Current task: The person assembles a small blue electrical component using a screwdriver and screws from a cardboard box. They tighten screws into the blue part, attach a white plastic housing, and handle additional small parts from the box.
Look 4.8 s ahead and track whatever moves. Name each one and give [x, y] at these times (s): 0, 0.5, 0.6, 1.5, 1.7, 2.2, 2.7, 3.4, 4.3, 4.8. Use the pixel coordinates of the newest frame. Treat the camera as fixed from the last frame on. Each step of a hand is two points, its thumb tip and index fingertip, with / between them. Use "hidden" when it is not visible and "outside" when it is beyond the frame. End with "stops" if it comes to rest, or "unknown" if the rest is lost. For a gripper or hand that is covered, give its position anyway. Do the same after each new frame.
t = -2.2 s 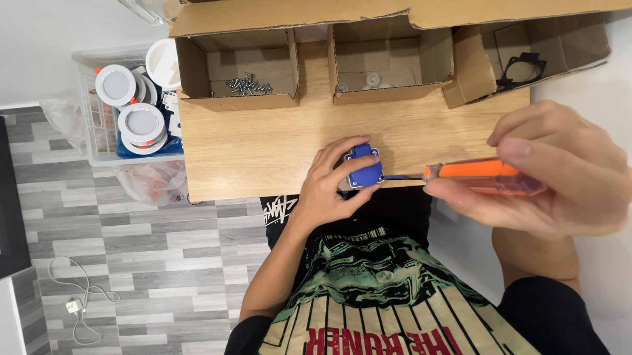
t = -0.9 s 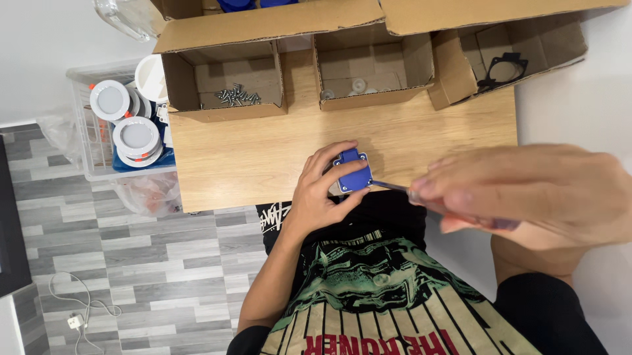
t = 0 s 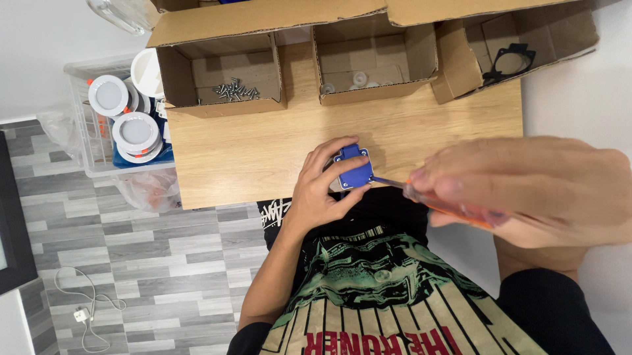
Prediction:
orange-handled screwdriver: [430, 197] [416, 191] [415, 190] [426, 193] [426, 193] [417, 188] [416, 195] [406, 204] [400, 165] [395, 173]
right hand: [434, 219]/[439, 189] [387, 225]/[422, 181] [427, 214]/[417, 189] [465, 215]/[418, 194] [437, 232]/[417, 185] [419, 214]/[413, 178] [408, 227]/[413, 181] [423, 213]/[397, 201] [366, 187]/[411, 166] [369, 191]/[365, 187]

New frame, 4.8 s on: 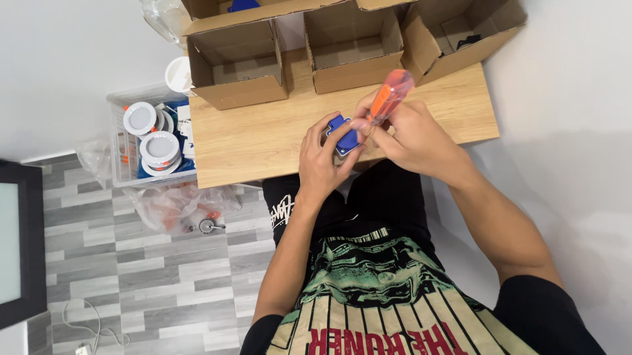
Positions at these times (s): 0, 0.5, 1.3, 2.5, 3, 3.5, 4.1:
orange-handled screwdriver: [378, 112] [401, 96] [394, 105] hidden [377, 97] stops
assembled blue and white socket: [343, 136] [345, 138] [336, 119] outside outside outside outside
left hand: [365, 150]/[354, 128] [367, 153]/[344, 122] [349, 145]/[324, 102] outside outside outside outside
right hand: [357, 123]/[354, 122] [392, 119]/[407, 106] [402, 120]/[402, 112] [345, 24]/outside [332, 5]/outside outside [345, 8]/outside

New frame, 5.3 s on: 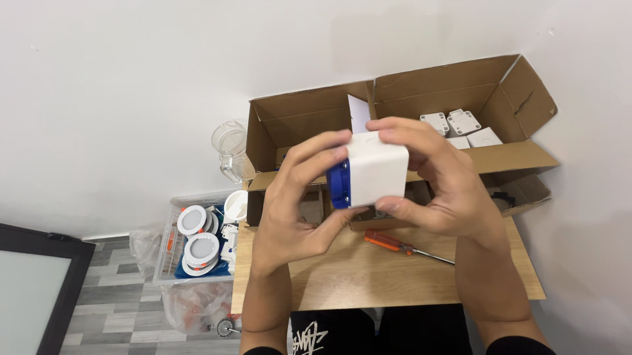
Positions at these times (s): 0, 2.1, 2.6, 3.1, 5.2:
assembled blue and white socket: [369, 172] [184, 219] [153, 324] [169, 319] hidden
left hand: [369, 211]/[344, 155] [126, 208]/[174, 200] outside/[73, 323] outside/[103, 335] [220, 156]/[223, 152]

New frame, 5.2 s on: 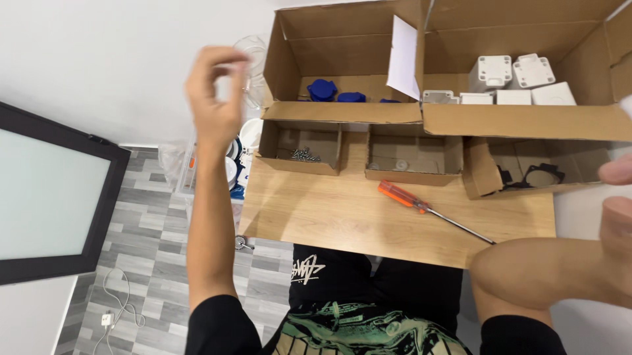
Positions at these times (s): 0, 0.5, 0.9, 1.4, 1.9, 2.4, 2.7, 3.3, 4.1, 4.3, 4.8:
blue socket cover with black terminal block: [321, 91] [327, 83] [331, 65] [327, 180] [383, 225] stops
black ring gasket: hidden hidden hidden hidden hidden hidden hidden hidden [429, 242] [393, 249] [386, 248]
left hand: [244, 71]/[249, 67] [343, 92]/[330, 83] [336, 84]/[333, 62] [345, 204]/[343, 177] [388, 243]/[396, 238] [388, 243]/[396, 235] [389, 246]/[398, 237] [390, 243]/[396, 240] [386, 258]/[380, 248] [378, 264]/[375, 261] [377, 252]/[381, 256]

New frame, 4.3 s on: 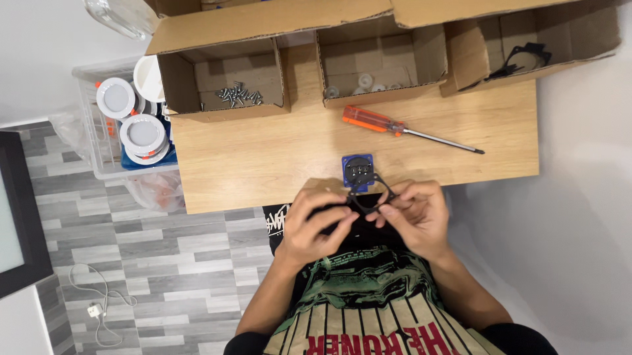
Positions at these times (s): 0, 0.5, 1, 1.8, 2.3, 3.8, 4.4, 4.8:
black ring gasket: [369, 193] [362, 197] [366, 169] [364, 166] [363, 165] [363, 172] stops
left hand: [356, 218]/[354, 217] [354, 207]/[360, 212] [357, 179]/[363, 181] [353, 177]/[359, 178] [356, 180]/[359, 175] [369, 196]/[349, 182] [367, 194]/[351, 180] [367, 193]/[353, 178]
right hand: [388, 211]/[404, 198] [378, 214]/[378, 200] [388, 179]/[380, 178] [382, 174]/[375, 172] [379, 174]/[373, 172] [382, 175]/[376, 164] [378, 163]/[374, 160] [378, 162]/[375, 160]

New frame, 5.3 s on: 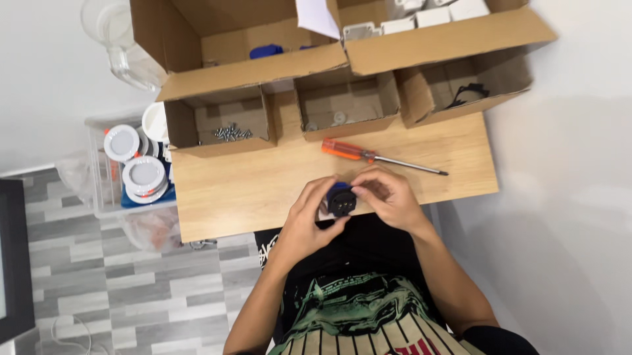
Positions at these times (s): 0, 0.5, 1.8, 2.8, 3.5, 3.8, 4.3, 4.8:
blue socket cover with black terminal block: [341, 199] [319, 188] [303, 188] [269, 197] [336, 192] [341, 192] stops
black ring gasket: [342, 202] [322, 189] [304, 188] [270, 193] hidden hidden hidden hidden
white plastic housing: hidden outside [383, 152] [341, 190] [353, 191] stops
left hand: [349, 223]/[340, 184] [333, 207]/[325, 171] [305, 211]/[306, 169] [293, 222]/[262, 178] [344, 215]/[335, 175] [345, 214]/[343, 177] [352, 212]/[352, 182] [352, 209]/[348, 187]
right hand: [358, 193]/[354, 186] [423, 37]/[434, 17] [377, 181]/[397, 131] [342, 212]/[345, 179] stops

